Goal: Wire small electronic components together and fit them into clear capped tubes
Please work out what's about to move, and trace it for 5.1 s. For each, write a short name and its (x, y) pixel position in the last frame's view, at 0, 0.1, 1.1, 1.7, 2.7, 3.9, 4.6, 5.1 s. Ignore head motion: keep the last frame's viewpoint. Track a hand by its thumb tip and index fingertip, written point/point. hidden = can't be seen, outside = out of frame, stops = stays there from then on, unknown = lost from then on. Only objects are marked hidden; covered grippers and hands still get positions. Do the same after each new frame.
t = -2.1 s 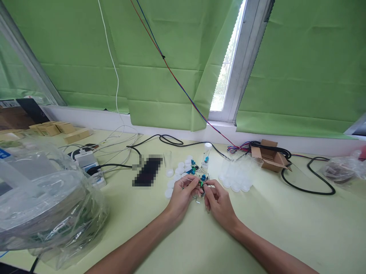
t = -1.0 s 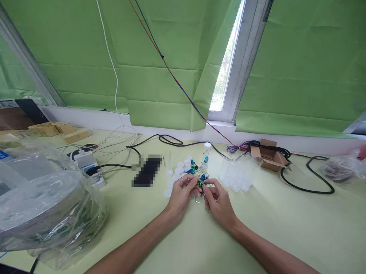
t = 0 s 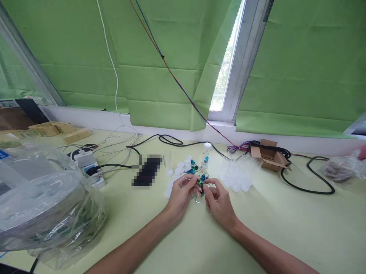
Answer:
left hand: (199, 177)/(198, 180) (199, 177)/(198, 181) (202, 179)/(201, 184) (200, 179)/(200, 183) (200, 178)/(199, 182) (199, 178)/(199, 181) (203, 181)/(204, 187) (201, 179)/(201, 182)
right hand: (205, 185)/(204, 187) (204, 186)/(204, 186) (209, 182)/(209, 198) (204, 185)/(204, 192) (203, 186)/(204, 188) (204, 186)/(204, 189) (210, 182)/(209, 200) (204, 186)/(204, 189)

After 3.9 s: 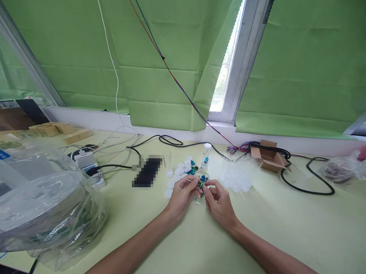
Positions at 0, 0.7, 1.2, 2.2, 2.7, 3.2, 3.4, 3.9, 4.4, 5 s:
left hand: (199, 178)/(199, 182) (203, 182)/(204, 188) (201, 179)/(201, 183) (200, 178)/(200, 183) (202, 181)/(202, 185) (200, 178)/(200, 183) (199, 179)/(199, 182) (203, 182)/(203, 186) (200, 178)/(200, 182) (203, 182)/(204, 187)
right hand: (204, 187)/(204, 190) (210, 183)/(209, 201) (204, 187)/(204, 190) (203, 187)/(203, 188) (207, 184)/(207, 199) (205, 185)/(204, 190) (203, 187)/(203, 189) (208, 184)/(207, 200) (203, 187)/(203, 188) (209, 183)/(207, 200)

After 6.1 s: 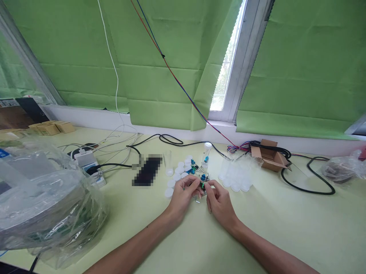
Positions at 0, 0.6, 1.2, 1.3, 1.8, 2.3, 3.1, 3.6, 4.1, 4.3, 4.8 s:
right hand: (206, 184)/(205, 192) (205, 186)/(205, 194) (206, 185)/(206, 193) (203, 187)/(204, 190) (207, 184)/(206, 199) (203, 187)/(204, 189) (203, 187)/(204, 189) (209, 183)/(207, 201) (204, 186)/(205, 192) (207, 184)/(207, 198) (203, 188)/(206, 190)

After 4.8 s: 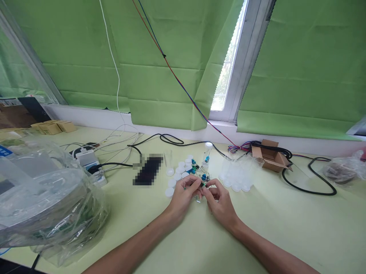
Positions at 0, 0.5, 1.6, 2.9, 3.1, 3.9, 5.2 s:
right hand: (203, 187)/(207, 190) (209, 183)/(207, 201) (208, 183)/(206, 196) (204, 187)/(205, 192) (206, 186)/(205, 196) (205, 186)/(204, 195) (211, 179)/(208, 197)

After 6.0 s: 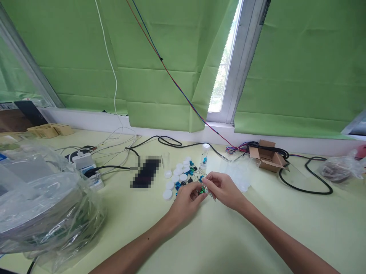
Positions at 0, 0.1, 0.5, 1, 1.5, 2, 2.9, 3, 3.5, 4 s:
green electronic component with wire leads: (203, 190) (203, 190) (208, 188) (212, 199) (213, 199) (210, 196) (209, 194) (209, 194) (208, 194) (207, 202)
left hand: (207, 193)/(209, 191) (207, 193)/(209, 193) (206, 188)/(208, 187) (204, 175)/(205, 177) (204, 173)/(206, 179) (207, 192)/(204, 200) (190, 184)/(189, 189) (192, 187)/(191, 190) (194, 190)/(195, 193) (208, 174)/(211, 172)
right hand: (203, 179)/(207, 189) (203, 179)/(208, 189) (210, 173)/(218, 187) (210, 188)/(224, 197) (212, 188)/(223, 195) (209, 187)/(215, 195) (209, 183)/(211, 187) (210, 181)/(212, 186) (211, 183)/(214, 190) (210, 190)/(214, 199)

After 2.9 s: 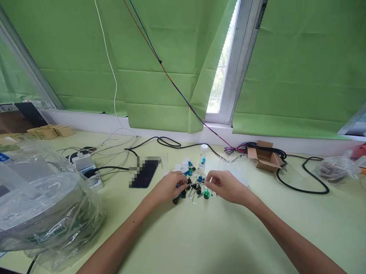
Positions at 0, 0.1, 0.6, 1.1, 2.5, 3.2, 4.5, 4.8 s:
green electronic component with wire leads: (206, 194) (206, 194) (206, 194) (204, 201) (205, 218) (208, 189) (199, 185) (200, 189)
clear plastic tube: hidden hidden hidden hidden (218, 171) (181, 182) (192, 192) (193, 194)
left hand: (189, 184)/(188, 189) (190, 187)/(189, 190) (192, 190)/(193, 193) (206, 175)/(209, 173) (222, 176)/(220, 169) (189, 180)/(189, 177) (193, 197)/(196, 186) (195, 199)/(198, 188)
right hand: (207, 183)/(209, 187) (207, 182)/(210, 186) (209, 183)/(211, 190) (207, 190)/(211, 199) (203, 209)/(213, 218) (214, 174)/(216, 184) (214, 168)/(213, 173) (214, 168)/(213, 174)

